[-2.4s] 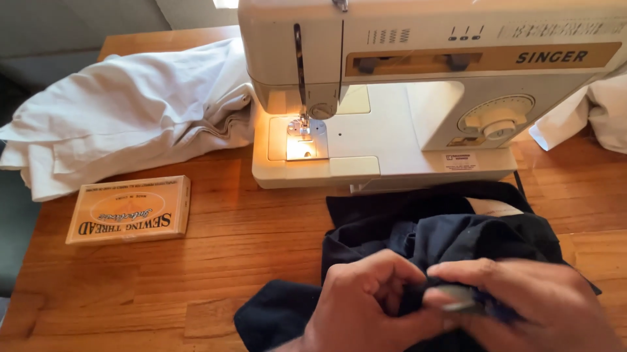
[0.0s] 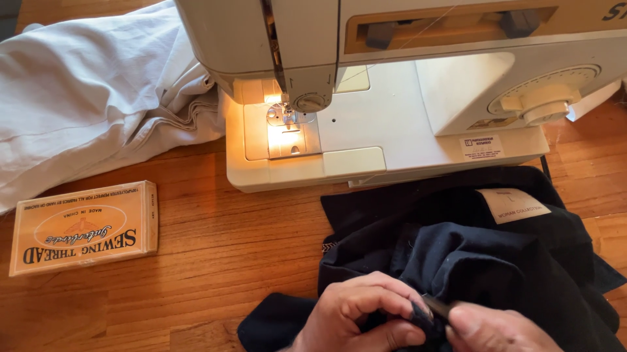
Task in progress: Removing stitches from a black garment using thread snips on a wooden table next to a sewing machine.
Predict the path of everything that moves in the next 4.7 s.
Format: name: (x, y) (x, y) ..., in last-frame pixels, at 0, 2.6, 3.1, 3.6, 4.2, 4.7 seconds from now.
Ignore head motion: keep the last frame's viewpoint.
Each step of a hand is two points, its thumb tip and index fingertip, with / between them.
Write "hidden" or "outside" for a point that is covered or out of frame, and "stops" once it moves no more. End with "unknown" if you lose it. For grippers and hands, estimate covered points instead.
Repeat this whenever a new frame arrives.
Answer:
thread snips: (441, 310) hidden hidden (502, 309) (460, 290) (482, 288)
left hand: (422, 335)/(413, 321) (415, 327)/(407, 317) (415, 328)/(409, 314) (415, 321)/(411, 312) (434, 334)/(403, 340) (422, 314)/(400, 338)

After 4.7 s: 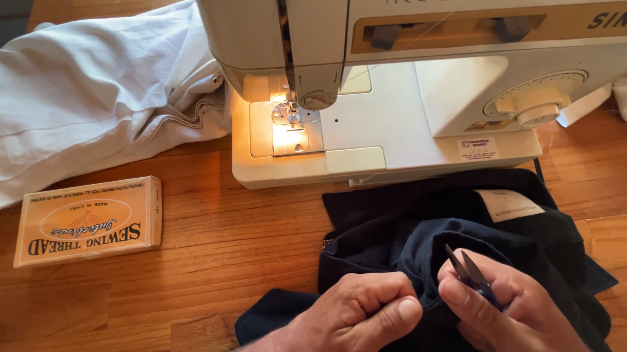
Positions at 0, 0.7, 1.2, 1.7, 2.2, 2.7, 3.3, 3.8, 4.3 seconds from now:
thread snips: (478, 284) (484, 301) (459, 311) (436, 320) (437, 322) (434, 320) (427, 313) (432, 316) hidden
left hand: (420, 305)/(398, 329) (410, 327)/(399, 332) (416, 335)/(403, 339) (405, 307)/(393, 317) (406, 310)/(393, 316) stops
right hand: (444, 281)/(460, 309) (495, 319)/(483, 344) unknown

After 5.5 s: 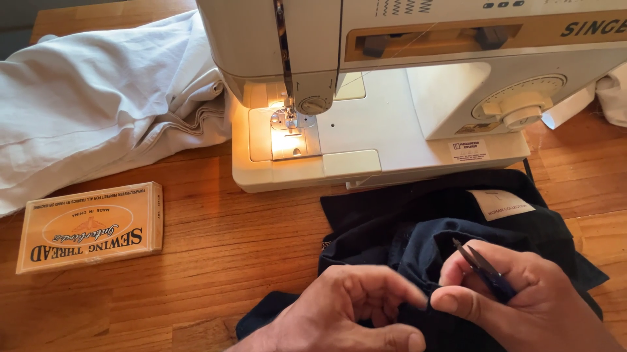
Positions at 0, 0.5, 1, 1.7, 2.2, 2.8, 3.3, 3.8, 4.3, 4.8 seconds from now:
black garment: (451, 235) (449, 237) (460, 245) (461, 246) (458, 246) stops
thread snips: (489, 274) (470, 261) (457, 288) (439, 325) (436, 323) (444, 327) (438, 325) (490, 317) (444, 316) (440, 313)
left hand: (423, 340)/(428, 309) (412, 341)/(405, 328) (409, 327)/(409, 309) (410, 327)/(408, 310) (409, 327)/(407, 309) (414, 333)/(414, 316) (413, 332)/(410, 314) (411, 327)/(410, 309) (406, 323)/(408, 302) (409, 324)/(410, 307)
right hand: (434, 293)/(451, 299) (470, 289)/(457, 300) unknown

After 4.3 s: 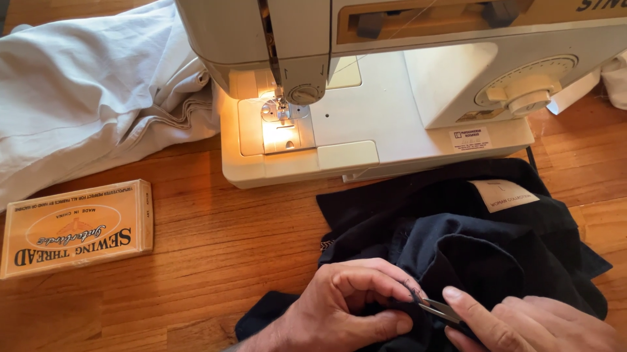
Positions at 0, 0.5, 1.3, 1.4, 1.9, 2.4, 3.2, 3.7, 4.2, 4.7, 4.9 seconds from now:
black garment: (459, 244) (459, 245) (466, 239) (465, 239) (461, 229) (454, 243) (458, 246) (459, 251) (456, 238) (457, 234) (455, 240)
thread snips: (447, 314) (443, 312) (454, 303) (448, 300) (483, 289) (506, 302) (528, 322) (493, 342) (461, 273) (464, 269) (482, 310)
left hand: (407, 325)/(410, 303) (410, 325)/(412, 307) (414, 341)/(428, 309) (421, 344)/(422, 319) (425, 331)/(425, 320) (439, 341)/(419, 335) (426, 348)/(425, 337) (421, 331)/(417, 323) outside/(411, 337) (408, 350)/(407, 336) (405, 340)/(397, 326)
right hand: (454, 324)/(455, 288) (452, 323)/(447, 285) (443, 327)/(409, 280) (438, 329)/(407, 298) (462, 301)/(430, 292) (466, 327)/(468, 321) (472, 330)/(487, 294) (512, 344)/(486, 302) (448, 294)/(440, 251) (454, 291)/(444, 245) (480, 320)/(479, 269)

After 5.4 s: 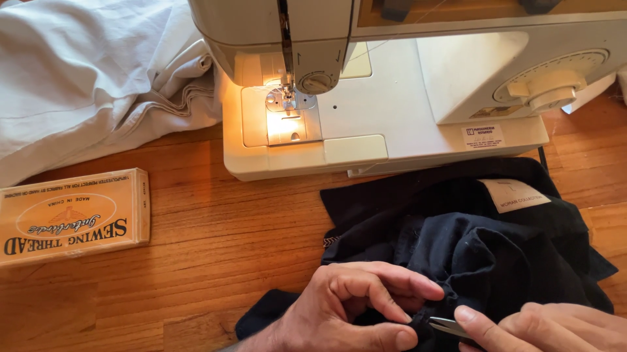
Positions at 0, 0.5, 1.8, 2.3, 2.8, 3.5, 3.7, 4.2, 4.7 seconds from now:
thread snips: (457, 329) (451, 327) (493, 327) (488, 325) (516, 319) (495, 295) (500, 299) (458, 328) (448, 325)
left hand: (410, 341)/(403, 328) (409, 341)/(403, 332) (409, 343)/(407, 333) (406, 340)/(408, 327) (403, 335)/(396, 330) (417, 351)/(405, 348) (409, 342)/(402, 343) (405, 335)/(398, 332) (404, 333)/(398, 333)
right hand: (472, 330)/(461, 305) (478, 348)/(452, 306) (481, 341)/(470, 283) (476, 335)/(443, 304) (481, 330)/(480, 302) (452, 305)/(455, 281) (485, 322)/(484, 272) (485, 317)/(466, 308) (479, 311)/(454, 307)

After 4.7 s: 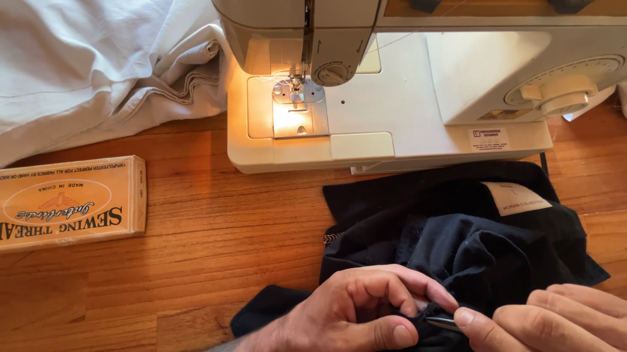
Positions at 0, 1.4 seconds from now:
right hand: (482, 311)/(458, 306) (482, 316)/(471, 303)

